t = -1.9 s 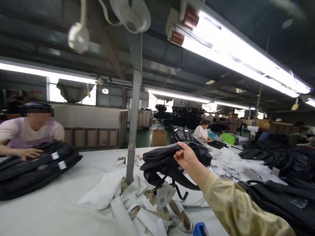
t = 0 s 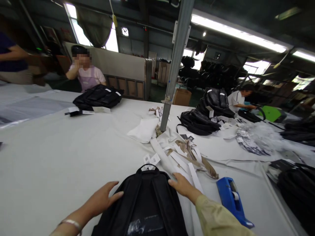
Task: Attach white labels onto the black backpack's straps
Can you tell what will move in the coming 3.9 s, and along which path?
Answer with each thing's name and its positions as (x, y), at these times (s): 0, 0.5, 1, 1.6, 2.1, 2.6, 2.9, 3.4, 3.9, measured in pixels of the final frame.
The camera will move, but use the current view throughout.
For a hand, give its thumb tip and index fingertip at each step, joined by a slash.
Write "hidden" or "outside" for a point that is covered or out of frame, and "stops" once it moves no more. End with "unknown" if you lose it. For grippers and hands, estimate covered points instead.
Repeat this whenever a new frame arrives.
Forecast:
black backpack: (144, 213) (147, 190) (148, 191) (143, 192) (143, 215) outside outside outside outside
left hand: (121, 193)/(119, 185) (143, 174)/(146, 170) (142, 172)/(137, 175) (132, 174)/(129, 174) (149, 217)/(146, 193) outside outside outside outside
right hand: (172, 187)/(172, 182) (157, 173)/(153, 166) (159, 172)/(163, 175) (152, 192)/(151, 175) outside/(150, 202) outside outside outside outside

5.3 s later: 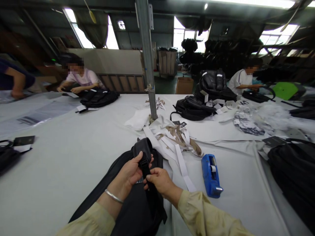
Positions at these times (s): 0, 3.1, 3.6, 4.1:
black backpack: (129, 200) hidden hidden (129, 184)
white paper label strip: (181, 159) (178, 151) (169, 169) (155, 196)
right hand: (145, 176)/(148, 176) (175, 164)/(175, 158) unknown

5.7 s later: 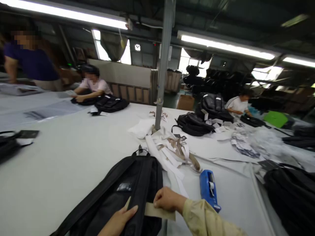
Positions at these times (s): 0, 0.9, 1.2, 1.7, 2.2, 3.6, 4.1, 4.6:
black backpack: hidden (119, 208) (118, 209) (118, 209) (118, 210) hidden hidden (125, 197)
white paper label strip: (153, 210) (132, 205) (125, 207) (127, 208) (128, 208) hidden hidden (138, 205)
right hand: (155, 208)/(152, 207) (132, 204)/(132, 199) (127, 197)/(128, 200) (123, 200)/(119, 204) (118, 204)/(115, 206) (165, 198)/(165, 184) (216, 201)/(217, 203) (211, 214)/(213, 219)

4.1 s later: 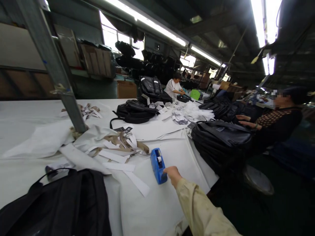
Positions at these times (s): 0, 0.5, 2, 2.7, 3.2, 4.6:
right hand: (164, 172)/(165, 172) (161, 184)/(162, 187) outside outside outside outside

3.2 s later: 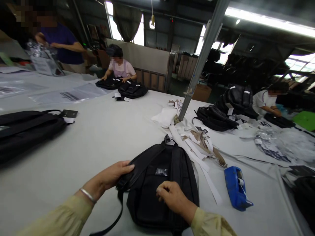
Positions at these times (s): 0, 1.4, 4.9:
black backpack: (161, 186) (158, 185) (165, 179)
left hand: (136, 168)/(137, 172) (162, 140)/(159, 142) (151, 178)/(147, 178)
right hand: (159, 190)/(157, 197) (150, 163)/(152, 160) (192, 165)/(196, 151)

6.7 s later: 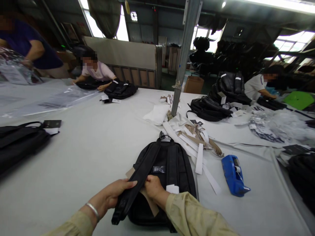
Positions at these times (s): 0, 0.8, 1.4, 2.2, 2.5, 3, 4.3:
black backpack: (160, 182) (156, 184) (153, 182) (150, 184) (151, 184) (151, 182) (159, 182)
white paper label strip: (145, 193) (145, 182) (136, 180) (136, 182) (136, 182) (136, 182) (140, 181)
left hand: (139, 183)/(137, 186) (136, 187)/(137, 187) (134, 178)/(136, 185) (133, 181)/(130, 190) (134, 182)/(133, 189) (131, 181)/(130, 186) (140, 182)/(138, 184)
right hand: (138, 180)/(138, 183) (146, 180)/(145, 178) (134, 176)/(133, 175) (130, 176)/(129, 175) (129, 176)/(129, 177) (132, 179)/(135, 179) (142, 180)/(147, 182)

